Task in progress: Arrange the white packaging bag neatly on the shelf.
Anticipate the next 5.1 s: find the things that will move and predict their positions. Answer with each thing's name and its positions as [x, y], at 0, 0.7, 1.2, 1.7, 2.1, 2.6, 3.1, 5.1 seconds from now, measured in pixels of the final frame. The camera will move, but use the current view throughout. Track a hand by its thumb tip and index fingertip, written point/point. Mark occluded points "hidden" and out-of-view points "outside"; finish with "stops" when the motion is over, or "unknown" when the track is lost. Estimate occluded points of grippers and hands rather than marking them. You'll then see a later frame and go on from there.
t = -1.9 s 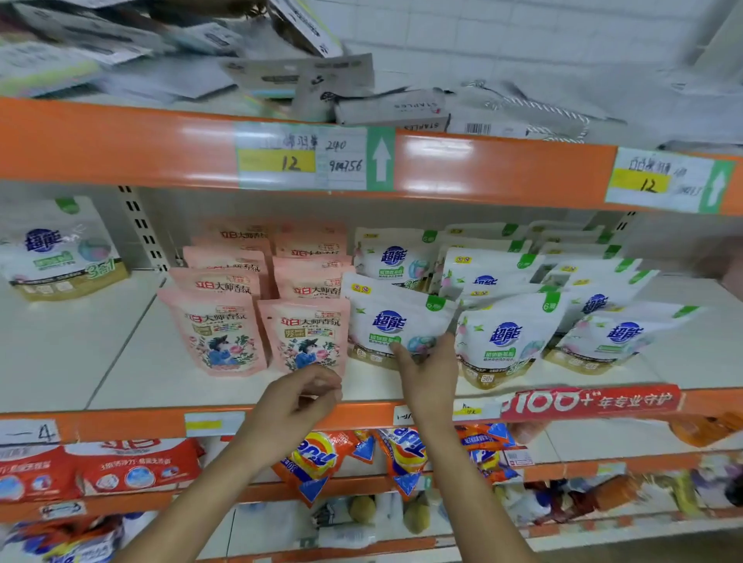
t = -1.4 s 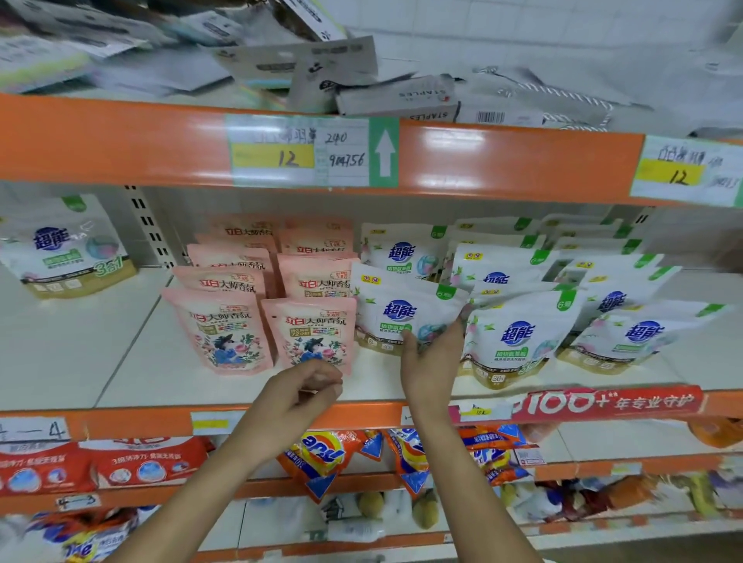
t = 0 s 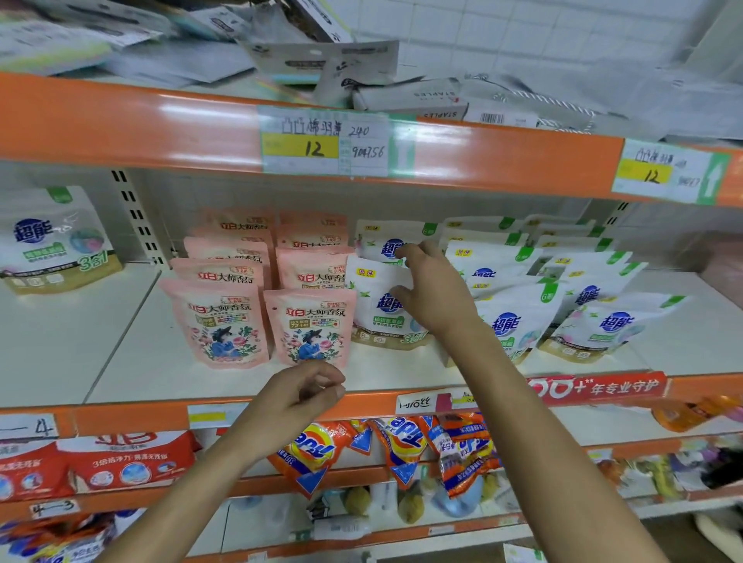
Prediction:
white detergent pouch: [388, 304] [396, 289] [408, 292] [389, 276] [387, 274] [385, 278] [395, 270] [395, 270]
left hand: [344, 390]/[346, 382] [354, 382]/[357, 377] [352, 379]/[357, 372] [339, 374]/[343, 367] [330, 376]/[335, 368] [345, 387]/[347, 381] [132, 404]/[137, 400] unknown
right hand: [397, 289]/[398, 252] [416, 258]/[405, 251] [435, 264]/[422, 256] [408, 249]/[401, 240] [408, 252]/[398, 229] [406, 265]/[404, 228] [212, 373]/[198, 337] unknown

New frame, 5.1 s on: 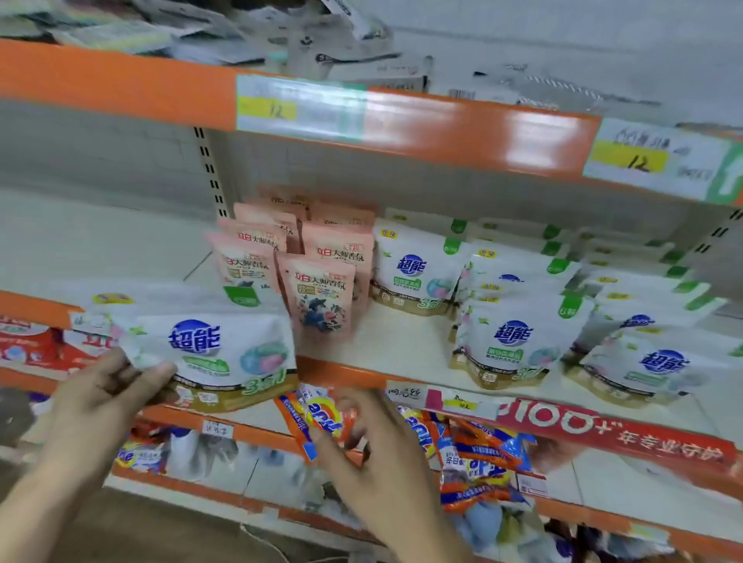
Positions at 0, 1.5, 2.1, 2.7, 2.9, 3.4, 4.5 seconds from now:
white detergent pouch: hidden [408, 323] [397, 313] [395, 311] [398, 304] [405, 292] [409, 295]

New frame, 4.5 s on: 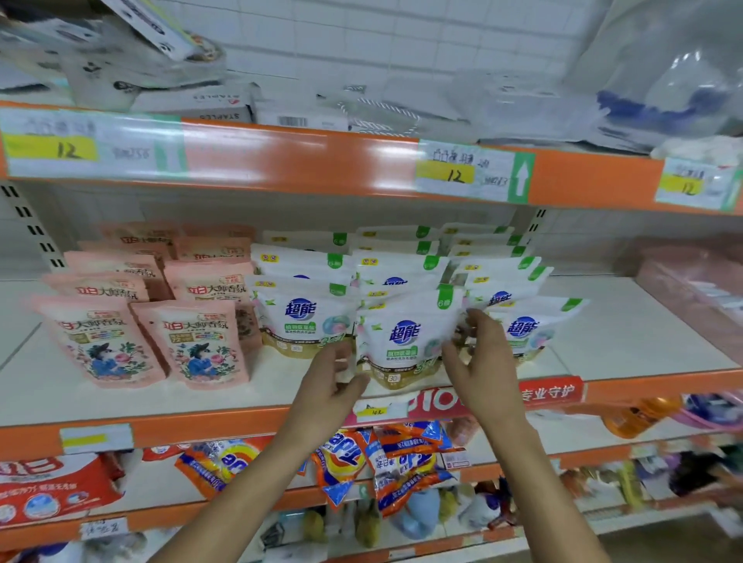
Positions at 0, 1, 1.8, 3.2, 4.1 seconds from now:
white detergent pouch: [525, 331] [525, 331] [525, 331] [514, 332] [510, 334]
left hand: [366, 371]/[358, 342] [387, 355]/[378, 330] [386, 360]/[380, 333] [410, 359]/[389, 334] [400, 372]/[388, 340]
right hand: [447, 341]/[464, 310] [440, 354]/[436, 340] [557, 363]/[562, 355] [523, 342]/[526, 327] [519, 346]/[529, 331]

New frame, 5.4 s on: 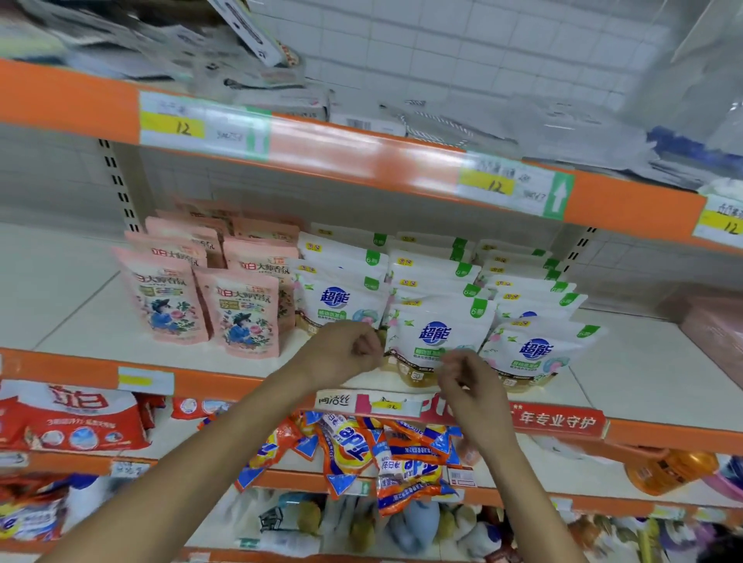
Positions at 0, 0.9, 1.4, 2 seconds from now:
left hand: [380, 360]/[378, 355] [330, 266]/[332, 262] [336, 266]/[336, 265] [336, 265]/[335, 264]
right hand: [443, 370]/[438, 365] [381, 285]/[367, 271] [434, 296]/[412, 291] [427, 297]/[415, 297]

